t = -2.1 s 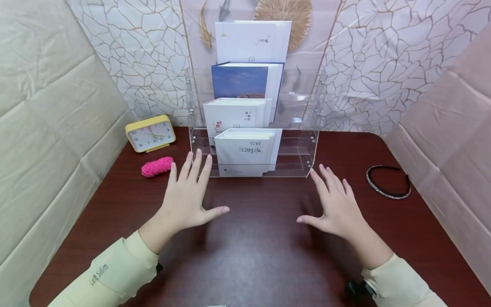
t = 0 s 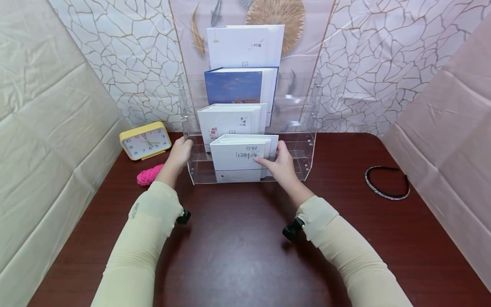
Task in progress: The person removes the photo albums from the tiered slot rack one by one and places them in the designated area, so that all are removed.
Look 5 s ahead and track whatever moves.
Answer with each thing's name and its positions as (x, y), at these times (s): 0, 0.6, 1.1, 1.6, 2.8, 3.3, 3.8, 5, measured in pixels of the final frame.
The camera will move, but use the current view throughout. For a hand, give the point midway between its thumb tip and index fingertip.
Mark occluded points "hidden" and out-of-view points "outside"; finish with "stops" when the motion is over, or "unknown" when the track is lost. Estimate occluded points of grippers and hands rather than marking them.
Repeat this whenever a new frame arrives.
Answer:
white photo album with black Chinese lettering: (242, 159) (233, 156) (225, 154) (229, 146) (264, 126) (324, 108) (382, 119) hidden
right hand: (267, 153) (257, 147) (247, 142) (253, 133) (294, 113) (360, 103) (414, 129) unknown

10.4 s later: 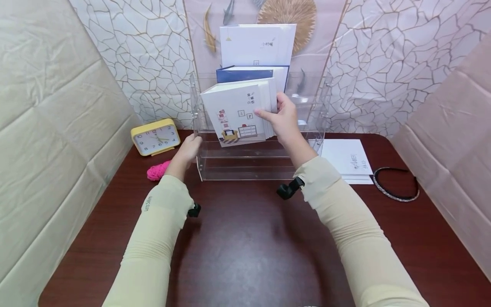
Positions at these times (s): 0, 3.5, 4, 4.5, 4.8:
white photo album with yellow furniture illustration: (239, 113) hidden (369, 208) (371, 209) (373, 210)

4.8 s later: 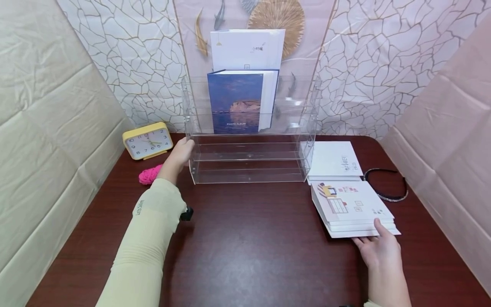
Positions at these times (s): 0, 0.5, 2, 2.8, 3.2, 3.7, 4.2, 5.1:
white photo album with yellow furniture illustration: (353, 206) (336, 207) stops
right hand: (379, 215) (383, 223) (350, 155) (292, 71) (277, 72) (273, 87) (268, 100) (260, 89)

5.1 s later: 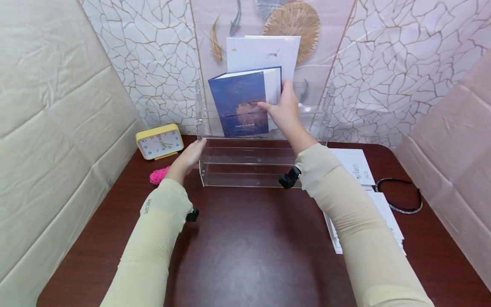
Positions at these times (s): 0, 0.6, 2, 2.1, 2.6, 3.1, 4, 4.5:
blue photo album with sea cliff cover: (245, 103) (240, 95) (258, 79) (263, 76) (297, 81) (303, 118) (290, 207) (292, 217)
right hand: (273, 94) (266, 85) (288, 69) (293, 68) (327, 78) (337, 117) (315, 192) (313, 201)

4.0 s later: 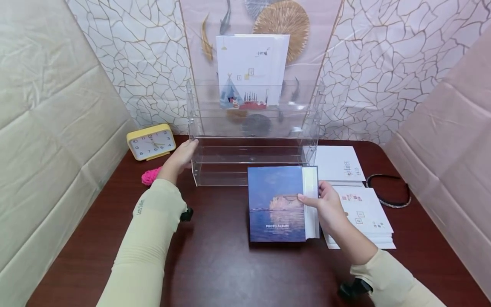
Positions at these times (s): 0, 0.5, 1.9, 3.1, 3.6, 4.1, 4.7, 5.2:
blue photo album with sea cliff cover: (282, 205) (284, 214) (282, 217) stops
white photo album with blue tent illustration: (252, 72) (252, 72) (252, 72) (252, 72) (252, 72) (252, 73) (239, 65) (240, 54)
right hand: (307, 189) (305, 199) (307, 201) (302, 42) (282, 62) (277, 65) (264, 51) (265, 39)

